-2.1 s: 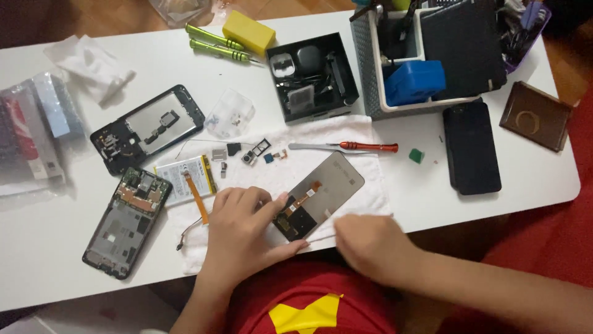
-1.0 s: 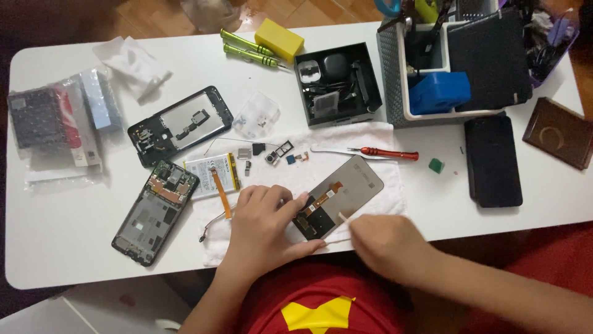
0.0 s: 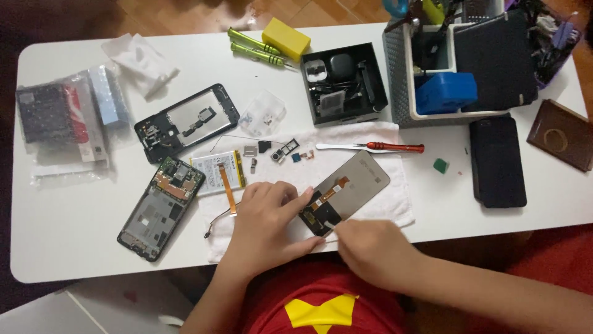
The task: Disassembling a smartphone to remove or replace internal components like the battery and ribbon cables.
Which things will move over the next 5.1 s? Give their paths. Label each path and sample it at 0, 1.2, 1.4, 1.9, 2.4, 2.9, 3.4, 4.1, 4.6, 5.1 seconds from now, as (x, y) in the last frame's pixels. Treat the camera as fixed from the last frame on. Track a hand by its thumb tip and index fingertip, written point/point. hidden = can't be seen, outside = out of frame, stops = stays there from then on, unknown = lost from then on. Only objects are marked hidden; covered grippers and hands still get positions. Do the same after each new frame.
white cotton swab: (330, 225) hidden hidden (349, 182) (358, 169) (359, 178) (359, 175) (334, 224) (316, 220) (318, 222)
right hand: (339, 238)/(348, 243) (341, 205)/(348, 210) (345, 212)/(349, 218) (352, 197)/(359, 204) (367, 189)/(369, 189) (371, 194)/(375, 198) (369, 189)/(378, 195) (343, 237)/(350, 243) (327, 232)/(334, 238) (330, 225)/(338, 233)

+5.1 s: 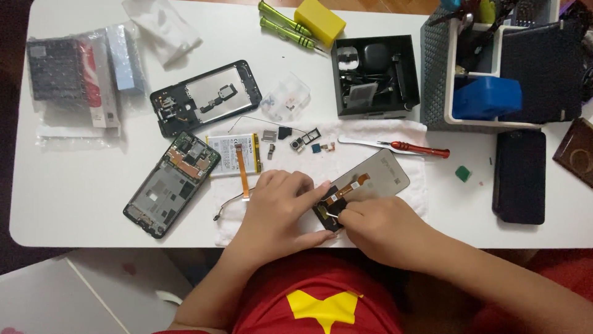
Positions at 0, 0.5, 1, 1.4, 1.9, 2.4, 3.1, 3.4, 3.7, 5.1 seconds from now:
phone display panel with orange flex cable: (362, 188) (363, 188) (358, 198) (329, 223) (366, 202) (456, 184) stops
phone midframe with motherboard: (171, 185) (171, 185) (171, 185) (171, 185) (184, 182) (211, 180) (341, 188) stops
white cotton swab: (332, 215) (326, 211) (359, 171) (334, 210) hidden hidden (372, 168) (371, 163) hidden (372, 169)
left hand: (328, 233)/(327, 186) (327, 233)/(326, 187) (355, 236)/(330, 184) (322, 241)/(324, 178) (194, 221)/(157, 182) (215, 218)/(172, 155) (342, 224)/(321, 178) stops
right hand: (344, 220)/(352, 229) (339, 215)/(344, 222) (373, 174)/(375, 176) (341, 246)/(338, 197) (353, 225)/(381, 193) (432, 190)/(464, 181) (378, 176)/(378, 176) (375, 173)/(376, 180) (370, 171)/(377, 188) (381, 180)/(386, 191)

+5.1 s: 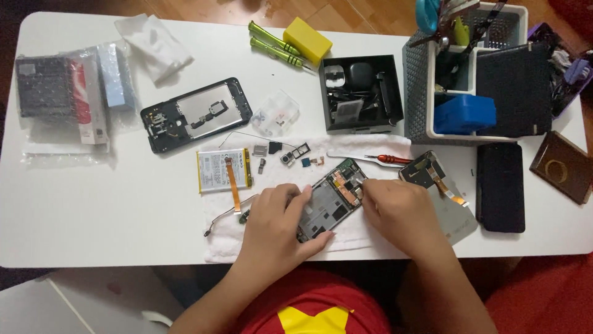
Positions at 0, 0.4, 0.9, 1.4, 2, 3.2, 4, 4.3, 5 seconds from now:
white cotton swab: (359, 182) (365, 184) (362, 189) (349, 188) (359, 177) (327, 186) (314, 212) stops
right hand: (368, 192)/(373, 203) (385, 192)/(390, 203) (377, 192)/(385, 203) (351, 193)/(374, 205) (372, 181)/(370, 182) (335, 185)/(343, 194) (323, 216)/(328, 221) (331, 209)/(332, 212) (330, 210)/(333, 216)

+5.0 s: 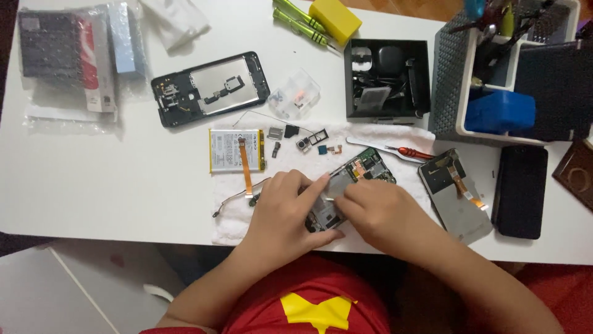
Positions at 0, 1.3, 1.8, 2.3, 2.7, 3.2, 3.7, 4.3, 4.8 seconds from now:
white cotton swab: (330, 199) (352, 207) (361, 202) (363, 202) (340, 217) (318, 209) (320, 197) (320, 216) (380, 178)
left hand: (336, 230)/(326, 178) (337, 233)/(326, 178) (339, 231)/(326, 179) (338, 232)/(326, 179) (338, 229)/(325, 177) (308, 240)/(315, 165) (306, 238)/(319, 175) (308, 236)/(320, 175) (314, 235)/(324, 176)
right hand: (344, 201)/(347, 207) (367, 205)/(364, 206) (377, 205)/(370, 207) (381, 198)/(375, 201) (354, 207)/(350, 211) (331, 203)/(332, 210) (323, 205)/(323, 211) (331, 216)/(334, 224) (401, 181)/(394, 182)

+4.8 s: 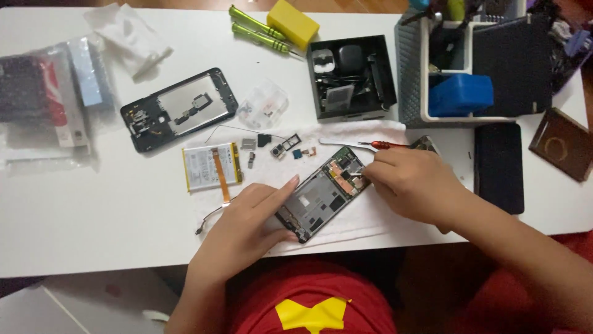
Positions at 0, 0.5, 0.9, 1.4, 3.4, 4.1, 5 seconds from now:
phone display panel with orange flex cable: (427, 146) (427, 146) (427, 146) (427, 146) (427, 146) (300, 234) hidden
phone midframe with motherboard: (323, 194) (326, 195) (325, 197) (330, 199) (335, 191) (255, 211) (321, 191)
white cotton swab: (357, 173) (397, 159) (427, 143) (473, 119) hidden hidden hidden
left hand: (297, 239)/(297, 180) (297, 239)/(299, 182) (296, 240)/(300, 182) (293, 237)/(302, 189) (329, 230)/(312, 163) (249, 264)/(179, 167) (298, 233)/(294, 156)
right hand: (377, 174)/(370, 175) (406, 174)/(406, 173) (399, 179)/(393, 175) (469, 143)/(465, 142) (446, 207)/(493, 155) (332, 236)/(312, 194) (351, 212)/(325, 161)

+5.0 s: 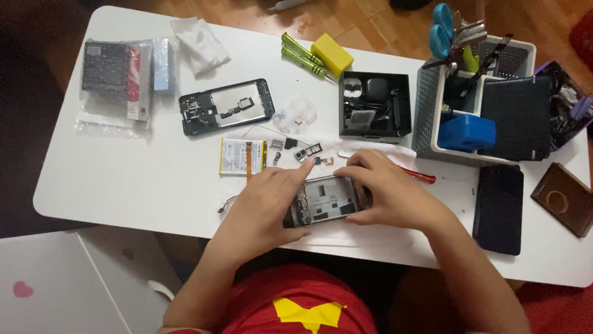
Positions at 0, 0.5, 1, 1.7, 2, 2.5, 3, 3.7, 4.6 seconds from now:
phone midframe with motherboard: (329, 199) (314, 202) (298, 208) (308, 216) (323, 204) (339, 204) (344, 206) (353, 207) (353, 211)
small green circuit board with flex cable: (267, 190) (267, 190) (267, 190) (262, 186) (259, 187) (254, 189) stops
left hand: (303, 232)/(312, 163) (287, 234)/(298, 166) (260, 246)/(270, 173) (253, 199)/(264, 187) (301, 237)/(308, 187) (326, 223)/(327, 185) (332, 225)/(337, 188) (347, 220)/(353, 194) (356, 214)/(346, 209)
right hand: (352, 223)/(337, 175) (333, 225)/(318, 179) (313, 232)/(302, 189) (325, 237)/(300, 188) (340, 230)/(320, 179) (344, 197)/(344, 195) (362, 193)/(356, 192) (367, 182)/(363, 181) (364, 182)/(366, 184)

